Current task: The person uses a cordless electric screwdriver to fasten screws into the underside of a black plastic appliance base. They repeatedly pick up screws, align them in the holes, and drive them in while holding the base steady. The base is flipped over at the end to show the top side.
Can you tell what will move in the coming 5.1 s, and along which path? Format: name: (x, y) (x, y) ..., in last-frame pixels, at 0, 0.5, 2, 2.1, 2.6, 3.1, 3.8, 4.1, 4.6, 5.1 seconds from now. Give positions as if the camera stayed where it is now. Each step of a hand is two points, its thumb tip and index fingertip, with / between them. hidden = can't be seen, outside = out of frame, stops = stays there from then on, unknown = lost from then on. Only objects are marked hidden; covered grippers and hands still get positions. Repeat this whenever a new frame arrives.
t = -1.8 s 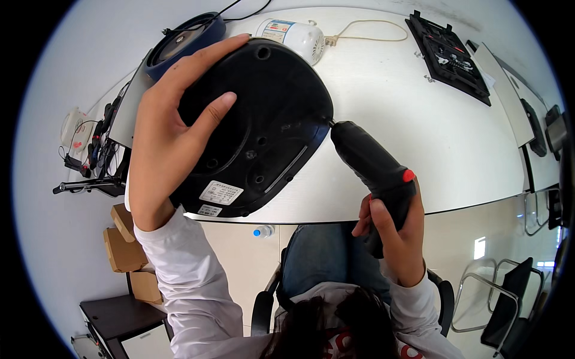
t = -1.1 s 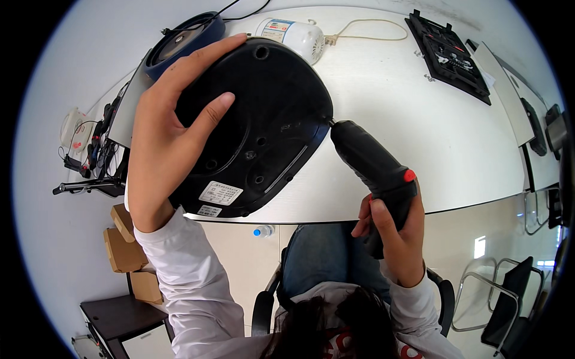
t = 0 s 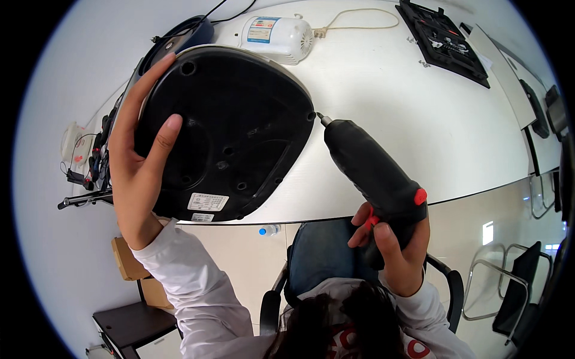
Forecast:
black and white plastic appliance base: (222, 136) (185, 142) (177, 133) (179, 133) (182, 141) (182, 149) (175, 161) (171, 165) (161, 173) (159, 170)
black and red cordless screwdriver: (377, 177) (379, 188) (344, 142) (340, 142) (338, 154) stops
left hand: (181, 118)/(170, 68) (128, 152)/(99, 119) (116, 143)/(92, 118) (119, 143)/(93, 118) (128, 155)/(99, 126) (140, 166)/(112, 139) (154, 152)/(128, 93) (147, 159)/(129, 114) (132, 178)/(113, 150) (130, 177)/(112, 149)
right hand: (371, 227)/(382, 184) (373, 245)/(384, 191) (353, 173)/(358, 130) (349, 176)/(356, 131) (230, 116)/(256, 51) (236, 121)/(247, 64) (238, 125)/(232, 75) (216, 133)/(225, 86) (219, 183)/(211, 129) (212, 161)/(212, 119)

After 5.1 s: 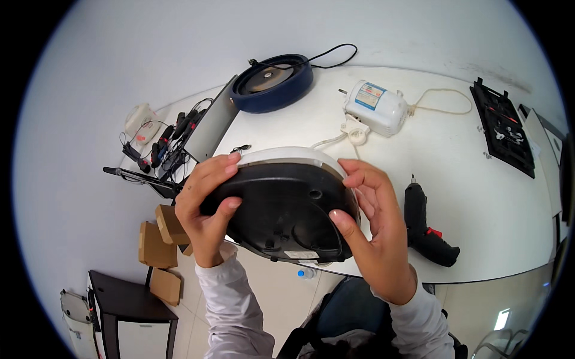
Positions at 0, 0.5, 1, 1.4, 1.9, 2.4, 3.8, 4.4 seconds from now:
black and white plastic appliance base: (283, 206) (292, 202) (294, 201) (294, 202) (295, 199) (295, 201) (304, 206) (310, 209)
black and red cordless screwdriver: (421, 228) (421, 228) (421, 228) (421, 228) (421, 228) (421, 228) (421, 228) (418, 216)
left hand: (246, 200)/(232, 166) (254, 178)/(239, 149) (254, 177)/(239, 150) (258, 182)/(239, 155) (258, 181)/(239, 155) (261, 179)/(250, 151) (294, 162)/(294, 131) (305, 156)/(304, 127)
right hand: (334, 215)/(345, 182) (352, 180)/(352, 166) (343, 182)/(342, 151) (339, 185)/(340, 154) (340, 180)/(345, 151) (336, 176)/(339, 144) (365, 176)/(388, 123) (432, 248)/(436, 219)

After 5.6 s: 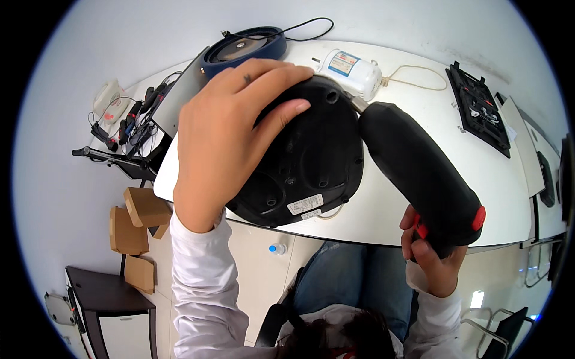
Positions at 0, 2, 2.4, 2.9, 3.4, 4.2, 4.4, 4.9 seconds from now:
black and white plastic appliance base: (296, 154) (288, 143) (284, 139) (275, 141) (271, 143) (271, 149) (271, 161) (286, 155)
black and red cordless screwdriver: (424, 178) (396, 107) (377, 101) (361, 96) (357, 90) (361, 93) (372, 86) (378, 82)
left hand: (292, 102)/(298, 73) (265, 148)/(247, 102) (268, 136)/(249, 101) (262, 133)/(247, 98) (262, 130)/(246, 89) (277, 134)/(261, 71) (300, 134)/(289, 78) (368, 223)/(395, 211)
right hand: (403, 249)/(416, 194) (367, 167)/(368, 121) (361, 171)/(353, 113) (326, 174)/(348, 126) (318, 161)/(347, 122) (322, 161)/(350, 118) (338, 157)/(358, 113) (352, 149)/(369, 108)

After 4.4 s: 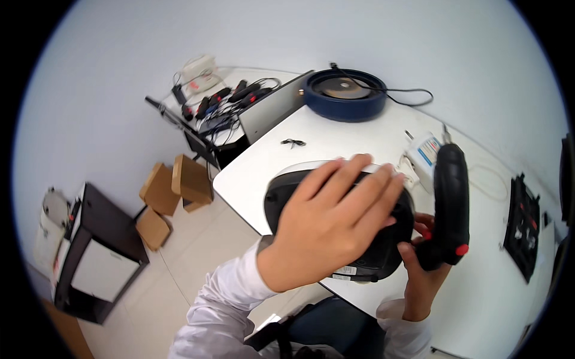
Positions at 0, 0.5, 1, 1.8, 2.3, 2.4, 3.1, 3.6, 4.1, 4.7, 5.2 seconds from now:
black and white plastic appliance base: (340, 223) (353, 220) (355, 226) (376, 229) (370, 228) (373, 229) (375, 232) (375, 231) (374, 227) (374, 229) (369, 228)
black and red cordless screwdriver: (450, 205) (461, 201) (455, 199) (486, 260) (454, 198) (458, 199) (450, 194) (455, 187) (461, 182) (451, 260) (426, 277)
left hand: (379, 221)/(395, 177) (395, 313)/(418, 316) (377, 211)/(393, 162) (397, 199)/(413, 164) (388, 188)/(405, 158) (390, 188)/(405, 159) (392, 195)/(406, 162) (391, 194)/(403, 162) (386, 190)/(400, 155) (389, 191)/(401, 160) (392, 192)/(406, 163)
right hand: (395, 245)/(427, 213) (409, 242)/(437, 211) (404, 236)/(431, 204) (436, 297)/(464, 259) (414, 224)/(442, 210) (417, 226)/(441, 212) (415, 223)/(433, 205) (418, 212)/(441, 198) (420, 209)/(442, 197) (409, 289)/(432, 269) (387, 318)/(412, 296)

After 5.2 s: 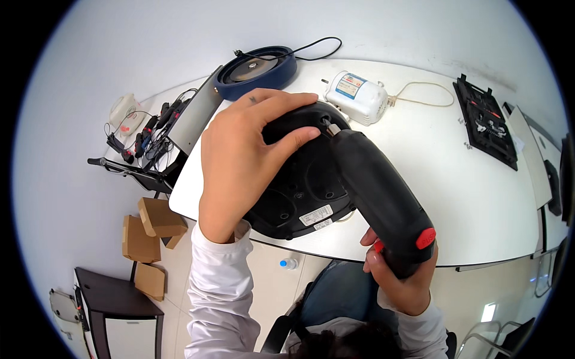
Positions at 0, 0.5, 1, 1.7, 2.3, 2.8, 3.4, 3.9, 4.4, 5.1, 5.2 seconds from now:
black and white plastic appliance base: (295, 175) (296, 175) (297, 174) (299, 176) (299, 175) (301, 175) (298, 174) (299, 175) (302, 170) (308, 175) (305, 180)
black and red cordless screwdriver: (385, 199) (397, 192) (402, 187) (404, 185) (415, 177) (416, 177) (415, 176) (410, 194) (399, 204) (432, 210) (430, 210)
left hand: (302, 132)/(302, 100) (318, 134)/(318, 102) (325, 132)/(326, 100) (326, 132)/(331, 99) (332, 133)/(338, 103) (333, 132)/(339, 102) (332, 131)/(337, 100) (316, 131)/(315, 101) (300, 132)/(302, 99) (276, 153)/(288, 111) (265, 153)/(278, 109)
right hand: (365, 257)/(382, 225) (374, 248)/(391, 220) (380, 244)/(399, 216) (383, 243)/(402, 210) (401, 235)/(414, 201) (402, 234)/(414, 203) (400, 233)/(413, 203) (386, 256)/(399, 220) (375, 267)/(389, 229) (412, 257)/(422, 230) (418, 248)/(434, 226)

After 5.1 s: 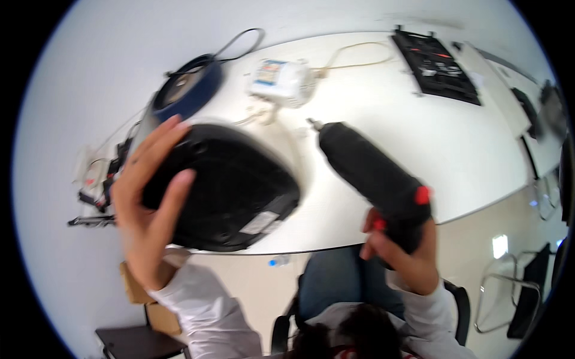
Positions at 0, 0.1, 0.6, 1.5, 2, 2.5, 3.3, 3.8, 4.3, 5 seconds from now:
black and white plastic appliance base: (220, 187) (221, 191) (222, 164) (219, 178) (192, 168) (195, 168) (225, 191) (226, 193) (229, 188) (235, 180)
black and red cordless screwdriver: (377, 180) (381, 178) (405, 152) (411, 140) stops
small silver screw: hidden hidden hidden hidden hidden (405, 60) (265, 201) (241, 217) (244, 216) (247, 205)
left hand: (183, 176)/(179, 132) (175, 179)/(172, 134) (165, 123)/(176, 88) (146, 213)/(133, 190) (127, 192)/(122, 175) (135, 187)/(128, 166) (175, 236)/(155, 218) (186, 248)/(170, 234) (200, 255)/(183, 239) (210, 255)/(216, 227)
right hand: (368, 238)/(374, 204) (378, 223)/(391, 193) (411, 177)/(419, 156) (413, 72)/(414, 70) (412, 73)/(413, 70) (409, 59)/(408, 57) (282, 205)/(265, 195) (252, 222)/(245, 213) (253, 223)/(251, 214) (255, 206)/(252, 202)

